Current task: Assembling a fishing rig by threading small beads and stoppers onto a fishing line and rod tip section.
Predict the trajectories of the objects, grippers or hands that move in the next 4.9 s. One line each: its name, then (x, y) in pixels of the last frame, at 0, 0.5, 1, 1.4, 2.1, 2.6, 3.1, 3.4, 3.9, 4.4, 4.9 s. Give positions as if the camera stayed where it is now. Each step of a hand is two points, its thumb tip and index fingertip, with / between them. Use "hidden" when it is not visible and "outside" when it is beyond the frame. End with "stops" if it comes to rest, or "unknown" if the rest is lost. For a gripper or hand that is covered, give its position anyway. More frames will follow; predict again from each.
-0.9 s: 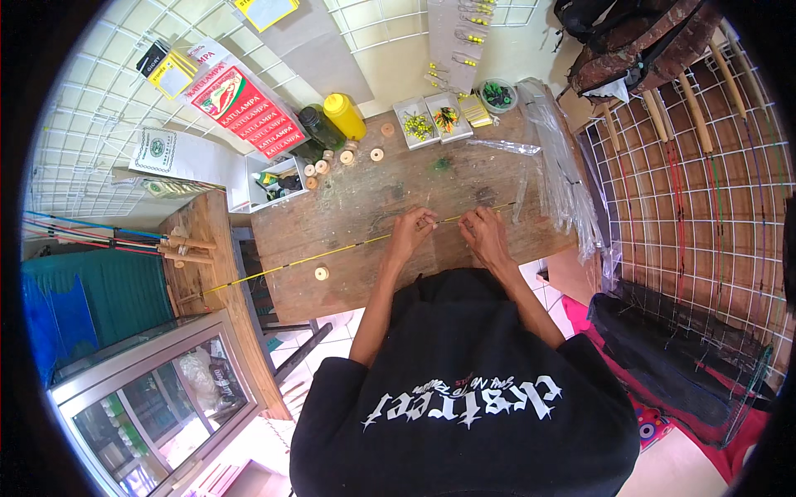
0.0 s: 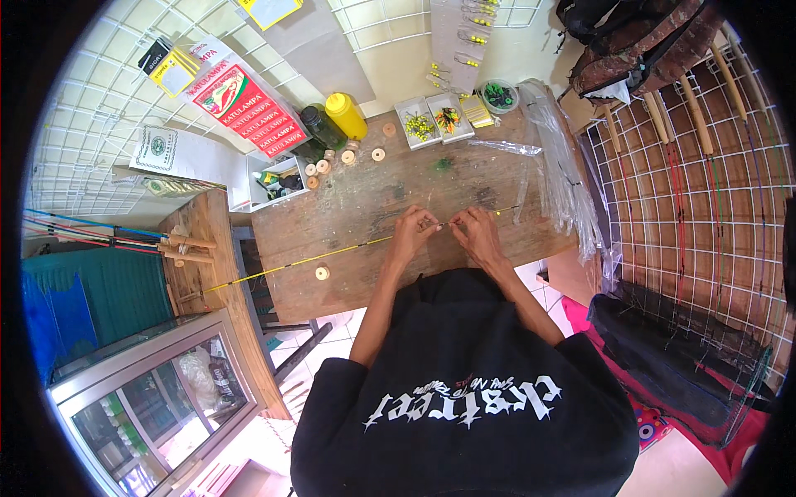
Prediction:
left hand: (439, 229)/(434, 221) (435, 229)/(427, 223) (436, 230)/(431, 220) (436, 232)/(431, 222) (436, 231)/(430, 219) (440, 221)/(438, 211) (443, 219)/(440, 212) (443, 220)/(440, 215) (435, 220)/(433, 215) (433, 217)/(431, 210) (426, 202)/(428, 194)
right hand: (454, 226)/(456, 221) (454, 226)/(456, 222) (453, 226)/(455, 222) (452, 228)/(454, 224) (450, 228)/(452, 224) (456, 227)/(456, 222) (456, 229)/(455, 222) (454, 227)/(456, 221) (468, 230)/(467, 220) (514, 207)/(511, 209) (513, 198)/(515, 194)

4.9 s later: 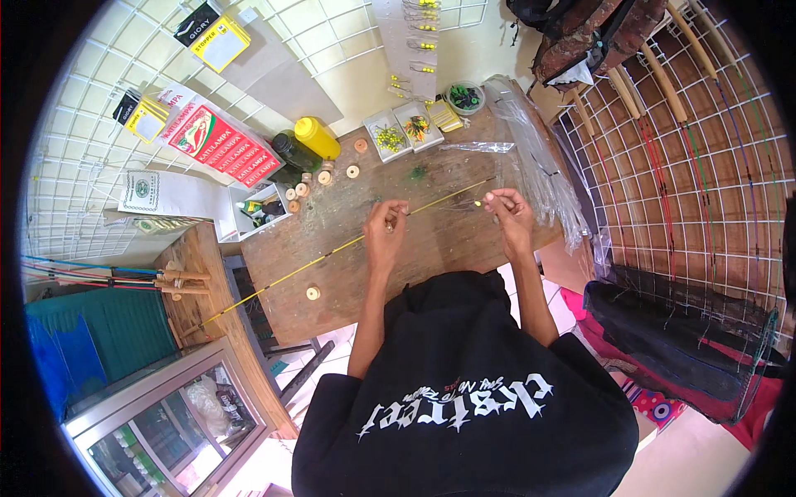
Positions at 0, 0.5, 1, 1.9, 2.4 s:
thin yellow fishing rod: (346, 245) (342, 233) (339, 232) (328, 218) (327, 216)
fishing line with small yellow bead: (478, 203) (482, 193) (481, 185) (443, 155) (440, 148)
left hand: (403, 212)/(403, 204) (384, 205)/(384, 196) (390, 205)/(388, 190) (382, 187)/(378, 186) (392, 184)/(386, 180)
right hand: (488, 197)/(491, 192) (500, 185)/(503, 179) (503, 177)/(501, 171) (525, 175)/(508, 171) (502, 194)/(491, 195)

